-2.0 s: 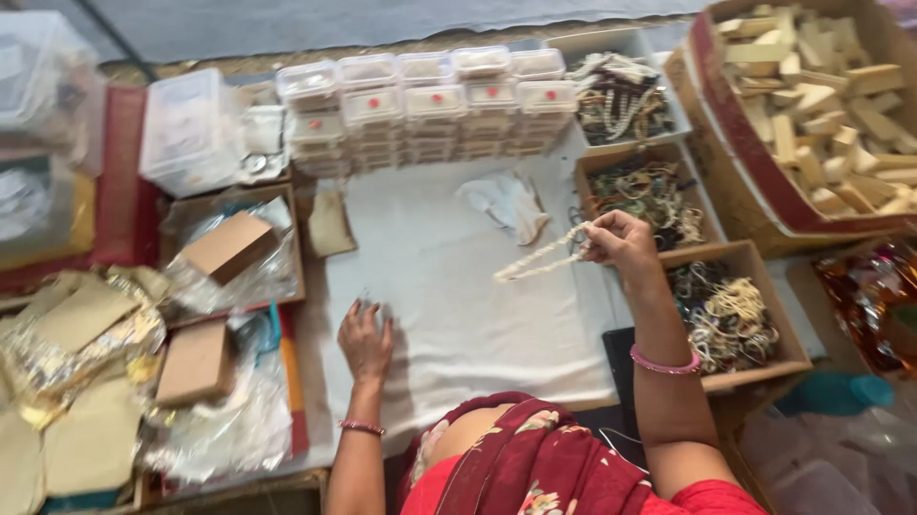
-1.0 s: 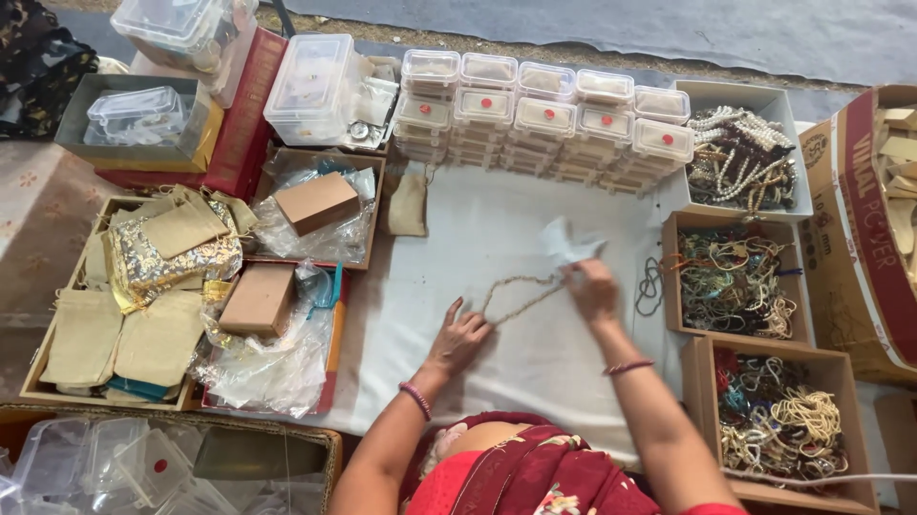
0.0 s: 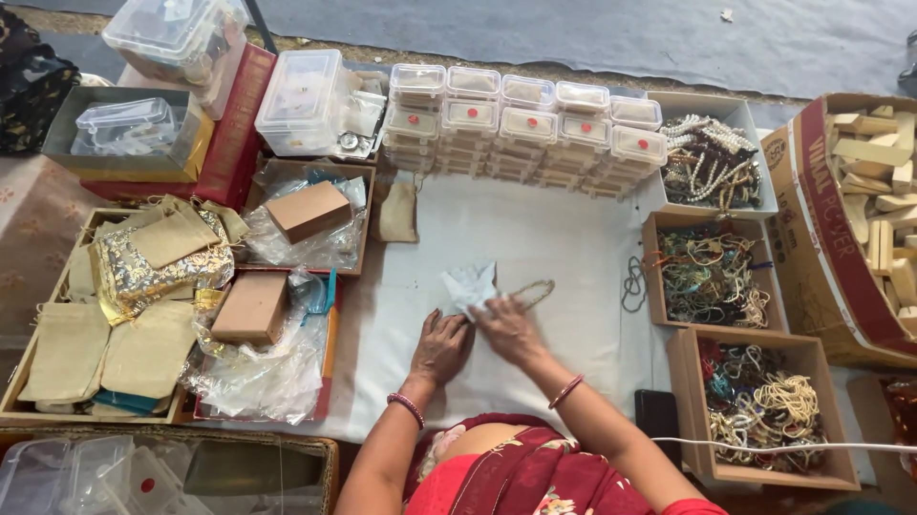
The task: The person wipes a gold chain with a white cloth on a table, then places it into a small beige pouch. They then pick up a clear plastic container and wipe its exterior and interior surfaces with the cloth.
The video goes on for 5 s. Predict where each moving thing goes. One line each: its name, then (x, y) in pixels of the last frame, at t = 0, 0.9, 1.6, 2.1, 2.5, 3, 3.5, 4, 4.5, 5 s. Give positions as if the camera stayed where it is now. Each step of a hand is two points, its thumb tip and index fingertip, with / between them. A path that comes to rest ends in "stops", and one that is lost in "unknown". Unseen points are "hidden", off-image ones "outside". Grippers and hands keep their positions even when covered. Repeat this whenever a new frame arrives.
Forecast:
gold beaded chain: (516, 300) (509, 309) (516, 309) (496, 312) (522, 301) (489, 318) (496, 319) (515, 309) (494, 311) (504, 308)
white cloth: (471, 288) (548, 276) (570, 278) (531, 290) (470, 295) (499, 280) (523, 277) (564, 285) (530, 288) (544, 286)
left hand: (468, 339)/(467, 328) (467, 336)/(468, 320) (466, 335)/(470, 317) (465, 336)/(460, 314) (468, 341)/(469, 324) (475, 345)/(476, 319) (476, 346)/(474, 317) (474, 343)/(475, 318) (468, 334)/(456, 311) (473, 336)/(469, 315)
right hand: (475, 329)/(468, 308) (563, 309)/(543, 293) (583, 298)/(574, 279) (557, 316)/(542, 300) (506, 318)/(481, 304) (517, 302)/(502, 294) (531, 301)/(525, 293) (573, 307)/(564, 290) (547, 306)/(532, 289) (566, 295)/(563, 289)

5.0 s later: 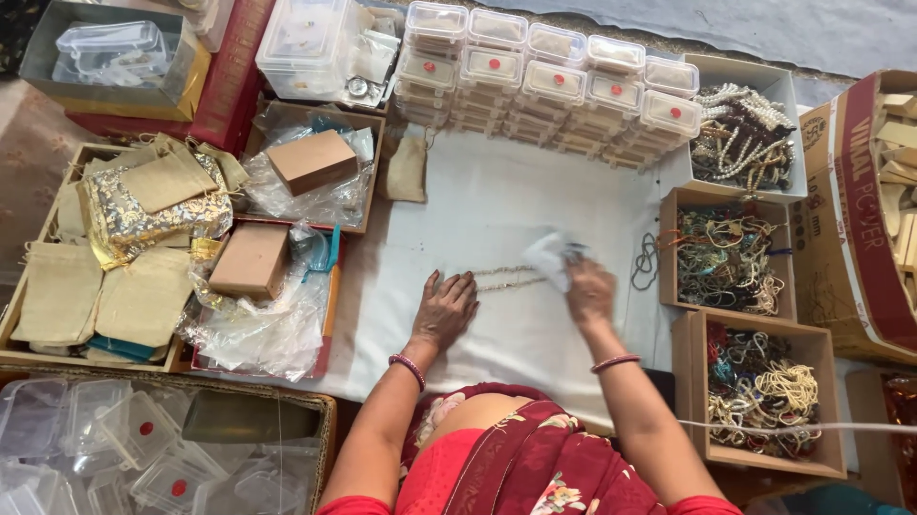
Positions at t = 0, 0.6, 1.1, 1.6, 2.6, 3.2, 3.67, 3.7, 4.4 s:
gold beaded chain: (509, 278) (520, 288) (500, 297) (547, 277) (485, 295) (497, 294) (512, 291) (513, 295) (508, 284)
white cloth: (552, 257) (562, 257) (530, 267) (495, 270) (509, 273) (527, 267) (619, 265) (619, 265) (609, 255)
left hand: (476, 304)/(473, 282) (487, 315)/(490, 314) (466, 307)/(457, 301) (467, 307)/(466, 295) (471, 306)/(469, 291) (470, 307)/(465, 295) (470, 307)/(466, 299) (471, 308)/(467, 300) (459, 292)/(457, 284)
right hand: (573, 269)/(570, 262) (563, 271)/(556, 262) (547, 285)/(534, 276) (517, 285)/(508, 273) (536, 287)/(519, 278) (553, 284)/(541, 272) (563, 295)/(548, 284) (562, 296)/(548, 284) (602, 277)/(620, 248)

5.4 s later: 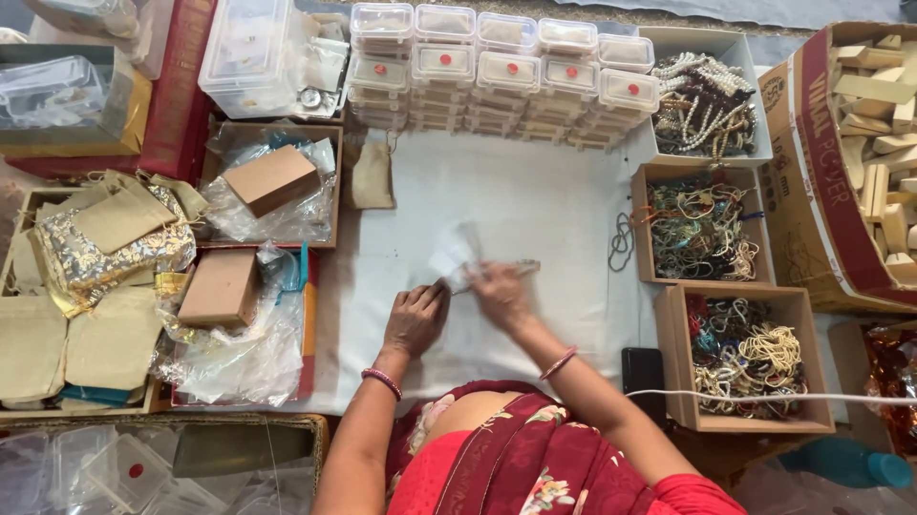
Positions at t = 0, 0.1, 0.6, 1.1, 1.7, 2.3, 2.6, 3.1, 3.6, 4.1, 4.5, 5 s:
gold beaded chain: (521, 267) (502, 270) (467, 287) (491, 278) (490, 280) (476, 288) (473, 294) (466, 278) (476, 280) (472, 282) (475, 281) (482, 292)
white cloth: (456, 257) (437, 276) (472, 257) (540, 221) (612, 239) stops
left hand: (441, 306)/(445, 287) (440, 306)/(438, 298) (444, 301)/(442, 285) (443, 303)/(441, 288) (448, 288)/(441, 283) (472, 272)/(476, 287) (467, 267)/(468, 273) (463, 278)/(468, 262) (472, 276)/(482, 281) (477, 289)/(473, 285) (481, 288)/(476, 284) (478, 301)/(477, 297)
right hand: (479, 281)/(468, 270) (477, 293)/(454, 280) (501, 282)/(481, 269) (548, 249)/(542, 235) (589, 258)/(581, 226) (487, 275)/(494, 263) (477, 296)/(476, 286) (478, 309)/(479, 303) (478, 287)/(477, 282) (483, 283)/(483, 276) (485, 281)/(469, 280) (494, 275)/(479, 278)

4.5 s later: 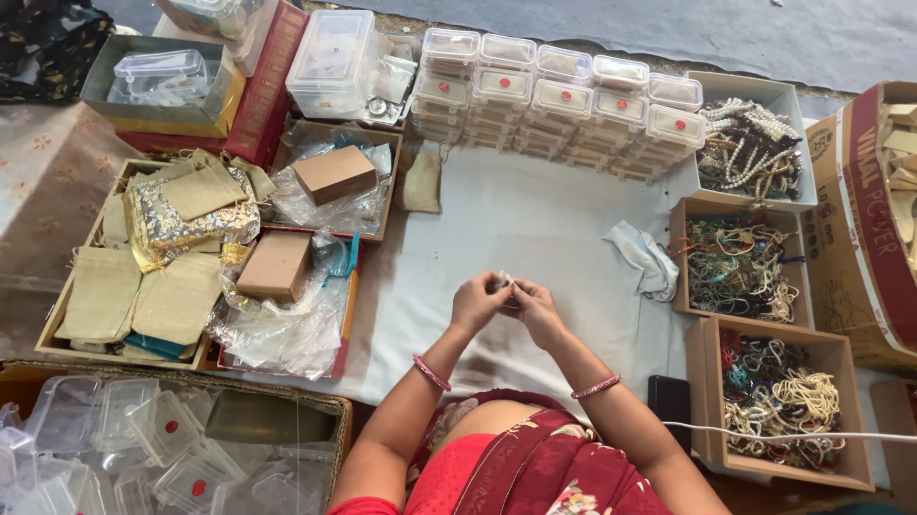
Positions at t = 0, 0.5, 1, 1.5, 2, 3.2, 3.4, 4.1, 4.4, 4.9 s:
gold beaded chain: (504, 282) (510, 294) (515, 305) (530, 309) (525, 312) (507, 306) (509, 295) (526, 277) (516, 278) (510, 293)
left hand: (509, 289)/(505, 285) (506, 299)/(506, 296) (382, 268)/(377, 264) (298, 290)/(299, 286) (298, 289)/(291, 277) (497, 299)/(498, 262) (500, 309)/(505, 278) (517, 302)/(502, 280) (513, 298)/(498, 278) (523, 306)/(508, 287)
right hand: (514, 284)/(499, 281) (522, 282)/(508, 283) (529, 289)/(509, 292) (542, 297)/(526, 296) (534, 298)/(519, 298) (502, 293)/(495, 290) (502, 294)/(498, 290) (509, 282)/(506, 271) (506, 282)/(499, 269) (511, 303)/(501, 286)

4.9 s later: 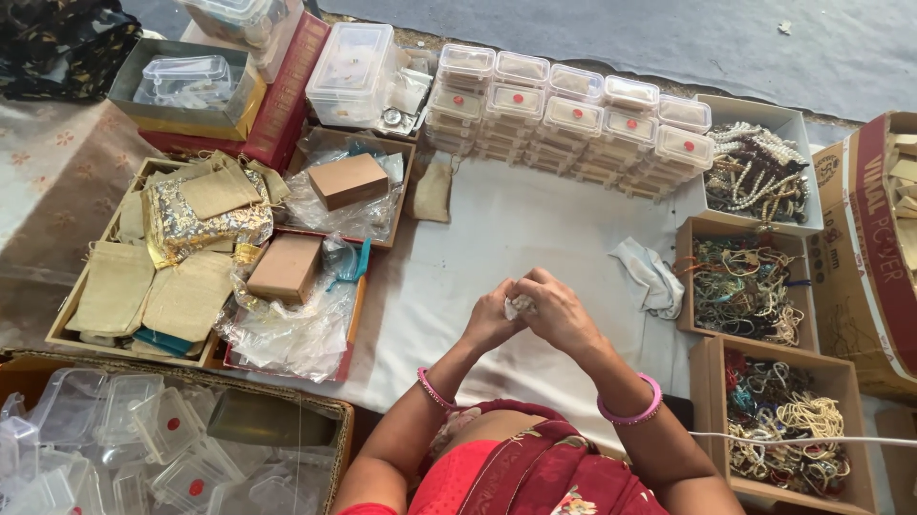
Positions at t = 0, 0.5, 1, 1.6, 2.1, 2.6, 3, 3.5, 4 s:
small clear plastic bag: (513, 308) (507, 309) (508, 313) (504, 308) (509, 307) (505, 299) (517, 297) (541, 296) (546, 310)
left hand: (533, 318)/(519, 298) (535, 318)/(527, 294) (526, 320)/(514, 260) (520, 312)/(507, 254) (522, 308)/(512, 252) (517, 302)/(499, 247) (537, 313)/(503, 249) (521, 299)/(502, 256) (436, 288)/(425, 272)
right hand: (522, 313)/(513, 296) (515, 312)/(510, 304) (519, 313)/(506, 310) (509, 311)/(506, 302) (519, 314)/(518, 305) (523, 308)/(523, 294) (535, 300)/(533, 292) (545, 294)/(546, 293) (542, 315)/(554, 287)

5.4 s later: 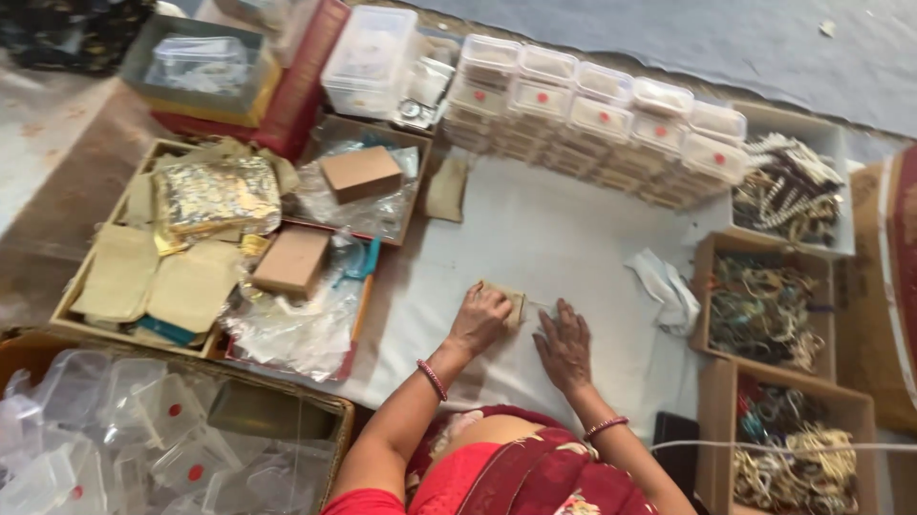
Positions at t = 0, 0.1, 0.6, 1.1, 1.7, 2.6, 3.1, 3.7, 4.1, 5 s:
small clear plastic bag: (546, 315) (546, 316) (574, 306) (546, 311) (558, 315) (543, 319) (541, 308) hidden hidden hidden
small beige drawstring pouch: (503, 302) (498, 296) (496, 297) (522, 297) (534, 282) (543, 286) (544, 282) (548, 293) stops
left hand: (505, 315)/(509, 306) (514, 319)/(517, 302) (507, 300)/(502, 293) (524, 307)/(531, 298) (537, 317)/(547, 303) (530, 310)/(532, 296) (533, 311)/(535, 303) (528, 308)/(523, 287) (526, 314)/(529, 291) (530, 323)/(528, 294)
right hand: (536, 336)/(544, 310) (534, 336)/(539, 311) (569, 312)/(585, 300) (532, 319)/(537, 306) (551, 307)/(559, 301) (547, 327)/(553, 310) (550, 315)/(548, 301) (548, 312)/(550, 305) (545, 312)/(546, 302) (540, 323)/(544, 309)

